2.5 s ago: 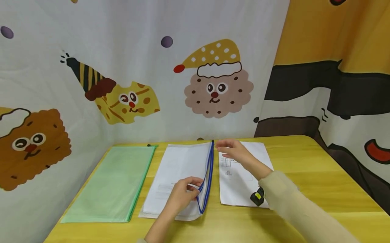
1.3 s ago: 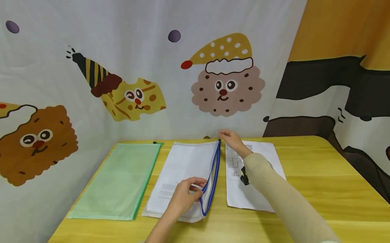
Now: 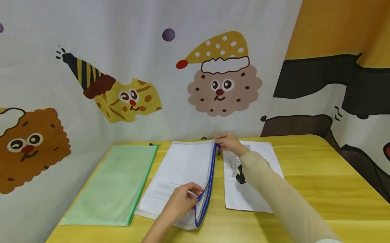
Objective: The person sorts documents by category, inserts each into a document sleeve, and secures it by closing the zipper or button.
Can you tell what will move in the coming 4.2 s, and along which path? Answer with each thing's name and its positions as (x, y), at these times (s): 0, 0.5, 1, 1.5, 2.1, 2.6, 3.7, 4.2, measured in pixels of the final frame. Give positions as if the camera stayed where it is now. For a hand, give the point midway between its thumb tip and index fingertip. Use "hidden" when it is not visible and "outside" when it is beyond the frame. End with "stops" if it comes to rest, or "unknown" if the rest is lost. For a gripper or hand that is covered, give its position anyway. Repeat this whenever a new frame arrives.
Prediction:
left hand: (201, 198) (211, 189) (218, 165) (220, 160) (224, 153) (220, 154) (218, 162) (218, 166)

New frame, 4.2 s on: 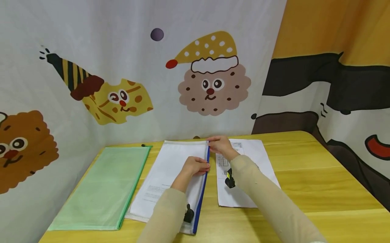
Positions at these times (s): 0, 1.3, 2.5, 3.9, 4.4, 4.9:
left hand: (210, 164) (209, 170) (206, 174) (203, 181) (200, 184) (198, 189)

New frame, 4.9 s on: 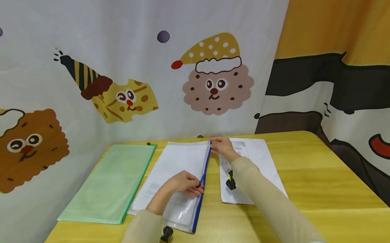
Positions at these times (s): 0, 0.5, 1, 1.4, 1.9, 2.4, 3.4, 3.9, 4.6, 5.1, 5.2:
left hand: (202, 185) (201, 190) (200, 192) (200, 193) (200, 195) (200, 198) (197, 212) (195, 223) (193, 229) (187, 235) (185, 236)

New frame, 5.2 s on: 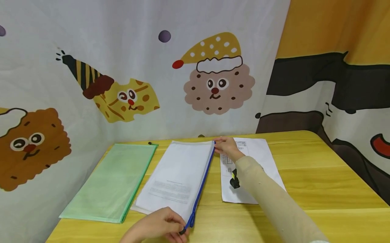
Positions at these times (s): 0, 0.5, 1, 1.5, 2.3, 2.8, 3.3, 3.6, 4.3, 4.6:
left hand: (186, 234) outside outside outside (181, 222) (187, 218) (188, 217) (187, 216) (181, 213) (178, 208)
right hand: (215, 143) (216, 143) (215, 143) (216, 143) (217, 143) (217, 144) (218, 144) (221, 144) (235, 145) (243, 147)

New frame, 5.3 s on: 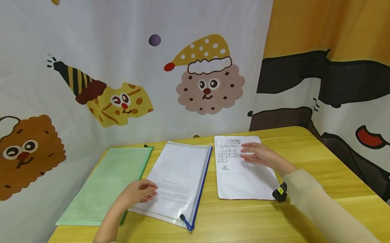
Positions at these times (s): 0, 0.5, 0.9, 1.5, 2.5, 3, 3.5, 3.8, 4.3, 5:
white paper document with diagram: (245, 166) (245, 166) (245, 166) (245, 166) (245, 166) (243, 170) (241, 169) (241, 168) (239, 160) (229, 155)
left hand: (156, 190) (147, 183) (139, 179) (133, 186) (127, 189) stops
right hand: (245, 148) (249, 152) (255, 153) (267, 151) (274, 176) (270, 177) (269, 170) (269, 164) (269, 157) (258, 153)

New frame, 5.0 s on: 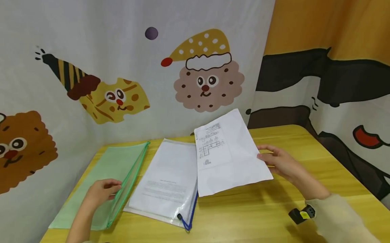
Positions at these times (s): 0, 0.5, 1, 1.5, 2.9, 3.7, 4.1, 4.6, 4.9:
green zipper document sleeve: (104, 184) (106, 184) (108, 183) (112, 182) (117, 185) stops
white paper document with diagram: (227, 155) (209, 158) (196, 164) (188, 171) (173, 173) (176, 169) (174, 168) (175, 179) (178, 167)
left hand: (121, 187) (123, 187) (127, 186) (131, 185) (141, 185) stops
right hand: (257, 152) (239, 154) (225, 158) (217, 162) (198, 168) (201, 165) (200, 167) (198, 174) (202, 168)

